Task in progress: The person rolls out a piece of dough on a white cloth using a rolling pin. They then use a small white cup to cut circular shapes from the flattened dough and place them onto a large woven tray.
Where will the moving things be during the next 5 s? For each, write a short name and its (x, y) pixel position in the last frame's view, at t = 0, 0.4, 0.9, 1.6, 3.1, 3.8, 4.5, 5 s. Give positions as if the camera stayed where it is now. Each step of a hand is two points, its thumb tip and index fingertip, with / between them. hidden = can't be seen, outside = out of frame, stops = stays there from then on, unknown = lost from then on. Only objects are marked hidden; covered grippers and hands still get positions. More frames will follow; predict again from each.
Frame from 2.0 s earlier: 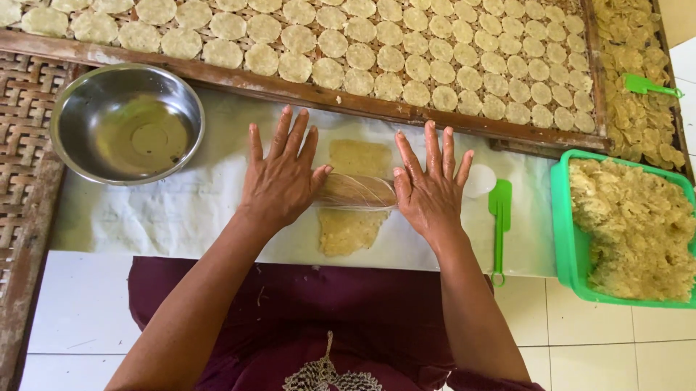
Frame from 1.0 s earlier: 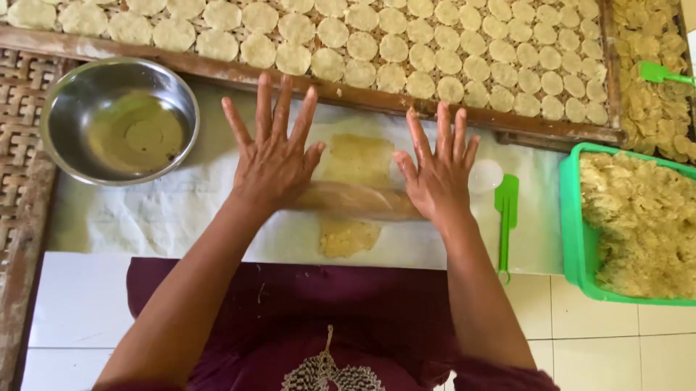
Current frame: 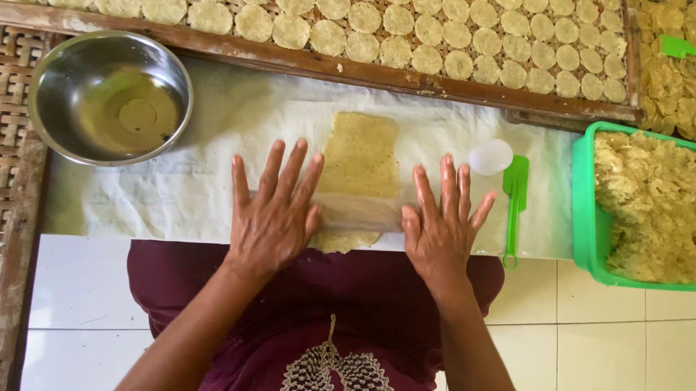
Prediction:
plastic-wrapped wooden rolling pin: (357, 213) (359, 159) (358, 193) (362, 167) (360, 164) (350, 172) (349, 174) (367, 141)
left hand: (323, 206)/(317, 154) (334, 93)/(322, 41) (333, 184)/(316, 126) (339, 182)/(332, 130) (311, 184)/(323, 137) (300, 189)/(317, 144) (301, 191)/(318, 146) (344, 162)/(336, 111)
right hand: (405, 209)/(419, 168) (411, 107)/(426, 68) (394, 184)/(408, 141) (398, 180)/(407, 137) (407, 153)/(401, 126) (407, 153)/(380, 145) (391, 143)/(395, 140) (414, 127)/(418, 86)

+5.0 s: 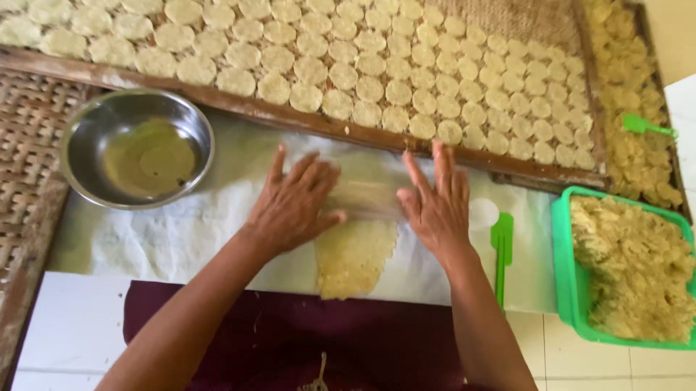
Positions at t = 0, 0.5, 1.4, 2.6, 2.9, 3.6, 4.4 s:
plastic-wrapped wooden rolling pin: (362, 200) (369, 180) (368, 186) (357, 196) (361, 202) (350, 167) (352, 225)
left hand: (340, 219)/(334, 171) (350, 154)/(338, 104) (337, 176)/(329, 133) (322, 208)/(326, 163) (314, 209)/(328, 171) (334, 129)/(327, 82) (302, 235)/(316, 200)
right hand: (405, 188)/(409, 154) (411, 155)/(419, 118) (408, 174)/(408, 139) (378, 211)/(395, 168) (389, 227)/(395, 184) (384, 142)/(395, 103) (377, 243)/(383, 205)

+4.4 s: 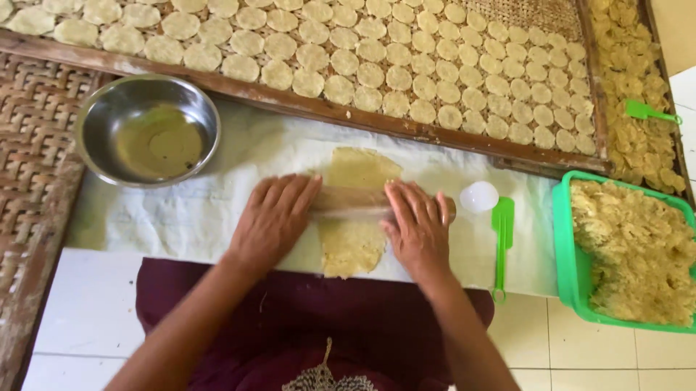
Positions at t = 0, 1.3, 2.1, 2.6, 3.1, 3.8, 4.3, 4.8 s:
plastic-wrapped wooden rolling pin: (355, 203) (354, 225) (353, 162) (353, 201) (347, 224) (354, 150) (355, 170) (354, 207)
left hand: (306, 212)/(320, 177) (315, 224)/(301, 178) (334, 103)/(319, 58) (320, 188)/(307, 151) (313, 231)/(302, 185) (339, 100)/(329, 56) (340, 146)/(327, 102) (329, 226)/(316, 177)
right hand: (379, 221)/(385, 184) (378, 248)/(396, 198) (385, 119)/(402, 80) (374, 202)/(391, 159) (367, 249)/(392, 199) (386, 112)/(397, 76) (376, 154)/(387, 119) (365, 237)/(400, 185)

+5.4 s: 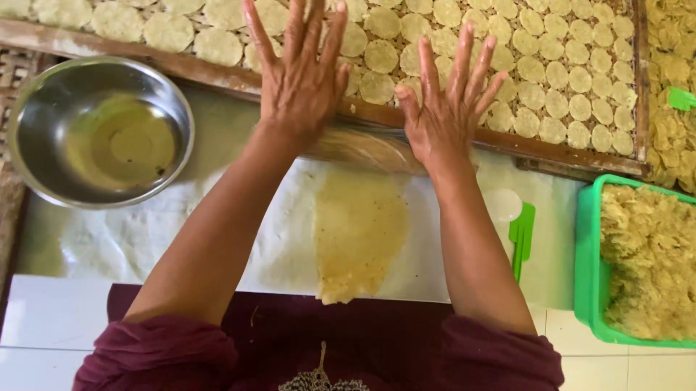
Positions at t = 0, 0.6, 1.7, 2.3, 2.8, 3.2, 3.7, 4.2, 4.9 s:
plastic-wrapped wooden rolling pin: (367, 150) (368, 190) (365, 236) (364, 222) (370, 220) (361, 253) (373, 189) (371, 164) (323, 198)
left hand: (350, 61)/(340, 3) (365, 179)/(350, 112) (344, 209)/(339, 155) (339, 184)/(336, 131) (351, 184)/(340, 126) (306, 268)/(328, 215) (353, 180)/(346, 120) (360, 133)/(349, 62) (267, 221)/(284, 190)
right hand: (403, 94)/(423, 37) (391, 188)/(412, 127) (406, 212)/(410, 172) (410, 186)/(416, 149) (396, 199)/(409, 152) (395, 278)/(395, 233) (405, 189)/(425, 136) (414, 140)/(429, 85) (460, 241)/(487, 202)

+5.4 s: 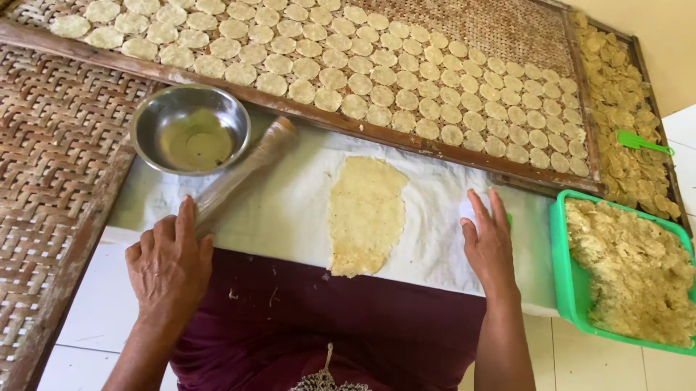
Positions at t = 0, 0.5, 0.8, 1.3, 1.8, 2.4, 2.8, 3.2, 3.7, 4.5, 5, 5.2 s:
small white plastic cup: (471, 210) (449, 205) (378, 172) (357, 167) (357, 168) (357, 168) (390, 152) (393, 168) (383, 173) (384, 174) (383, 175) (393, 167)
left hand: (209, 240)/(187, 203) (265, 228)/(278, 194) (297, 196)/(312, 163) stops
right hand: (465, 222)/(469, 191) (446, 217)/(442, 190) (379, 185)/(374, 154) (360, 180)/(346, 152) (361, 179)/(348, 154) (357, 179)/(347, 151) (387, 162)/(385, 131) (391, 181)/(386, 149) (385, 183)/(374, 155) (390, 184)/(378, 156) (388, 186)/(377, 159) (394, 176)/(388, 149)

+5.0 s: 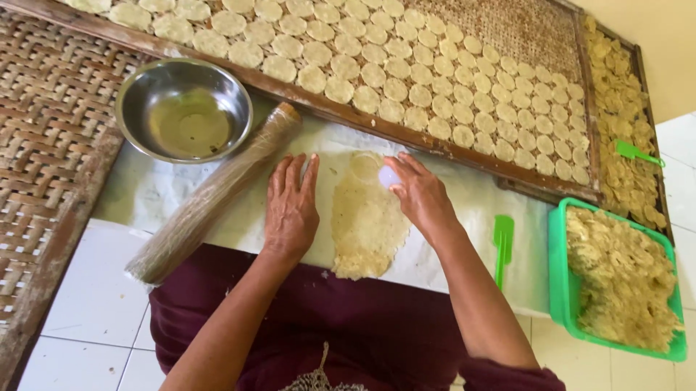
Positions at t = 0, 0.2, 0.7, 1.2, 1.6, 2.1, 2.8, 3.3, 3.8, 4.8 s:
small white plastic cup: (389, 177) (401, 170) (393, 181) (355, 188) (352, 187) (354, 188) (379, 176) (388, 198) (381, 198) (382, 201)
right hand: (396, 190)/(386, 161) (403, 180)/(399, 152) (395, 192)/(396, 158) (358, 204)/(351, 170) (355, 204)/(349, 170) (354, 205)/(349, 172) (380, 190)/(380, 155) (389, 212)/(388, 177) (382, 211)/(381, 179) (383, 216)/(382, 182)

